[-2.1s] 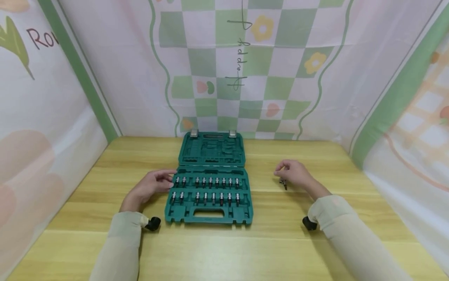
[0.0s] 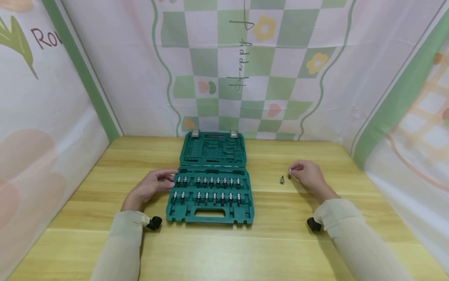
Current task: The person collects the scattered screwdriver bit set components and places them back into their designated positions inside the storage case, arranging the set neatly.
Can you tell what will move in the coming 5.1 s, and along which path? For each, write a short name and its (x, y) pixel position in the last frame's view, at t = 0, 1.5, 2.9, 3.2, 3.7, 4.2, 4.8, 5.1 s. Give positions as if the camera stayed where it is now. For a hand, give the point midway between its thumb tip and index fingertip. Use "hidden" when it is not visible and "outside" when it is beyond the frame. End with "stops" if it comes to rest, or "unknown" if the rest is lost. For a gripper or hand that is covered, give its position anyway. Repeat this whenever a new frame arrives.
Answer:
silver and black screwdriver bit socket: (290, 173) (256, 171) (222, 177) (212, 179) (201, 183) (194, 189) (191, 194) (191, 195)
right hand: (299, 171) (265, 170) (231, 175) (222, 177) (211, 180) (202, 187) (199, 191) (199, 191)

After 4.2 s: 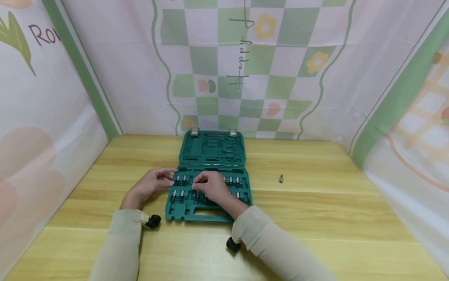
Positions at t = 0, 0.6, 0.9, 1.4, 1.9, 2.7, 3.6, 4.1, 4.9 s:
right hand: (202, 185) (198, 190) (198, 190) (198, 191) (198, 190) (210, 180) (246, 169) (262, 168) (285, 174)

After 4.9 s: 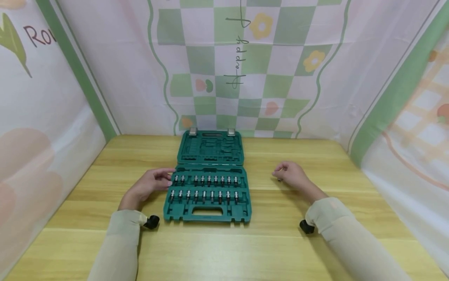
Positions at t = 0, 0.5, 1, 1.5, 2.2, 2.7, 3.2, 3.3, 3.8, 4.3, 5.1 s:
silver and black screwdriver bit socket: (279, 179) (279, 178) (277, 178) (277, 179) (276, 179) (273, 172) (265, 165) (263, 165) (252, 159) (236, 157) (211, 165)
right hand: (283, 173) (289, 177) (286, 178) (286, 176) (286, 177) (282, 172) (275, 164) (273, 163) (262, 157) (246, 154) (221, 164)

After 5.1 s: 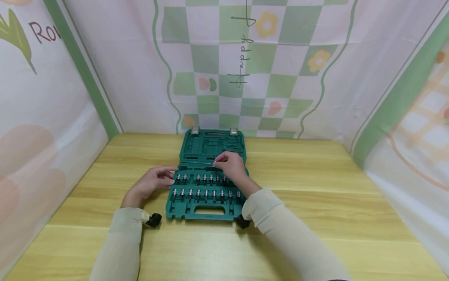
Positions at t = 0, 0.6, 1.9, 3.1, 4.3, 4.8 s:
silver and black screwdriver bit socket: (214, 165) (202, 173) (192, 177) stops
right hand: (224, 163) (211, 171) (200, 175) (202, 176) (201, 176) (207, 175)

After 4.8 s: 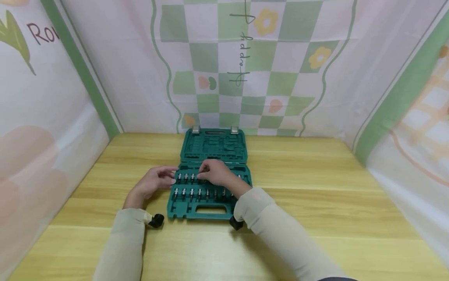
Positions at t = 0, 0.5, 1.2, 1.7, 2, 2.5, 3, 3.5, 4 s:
left hand: (185, 174) (184, 175) (184, 180) (184, 184) (184, 184) (186, 171) (191, 162) (193, 157) (192, 153)
right hand: (208, 175) (224, 173) (243, 174) (254, 168) (257, 162) (256, 157) (255, 154) (254, 152) (255, 149)

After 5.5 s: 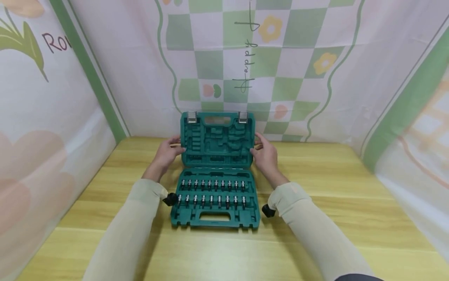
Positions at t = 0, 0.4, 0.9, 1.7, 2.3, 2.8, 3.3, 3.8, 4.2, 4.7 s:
left hand: (192, 141) (192, 134) (191, 126) (194, 127) (193, 130) (194, 132) (194, 136) (194, 143) (195, 151) (196, 160)
right hand: (262, 140) (263, 133) (262, 125) (259, 129) (257, 133) (257, 134) (257, 138) (256, 145) (254, 152) (252, 160)

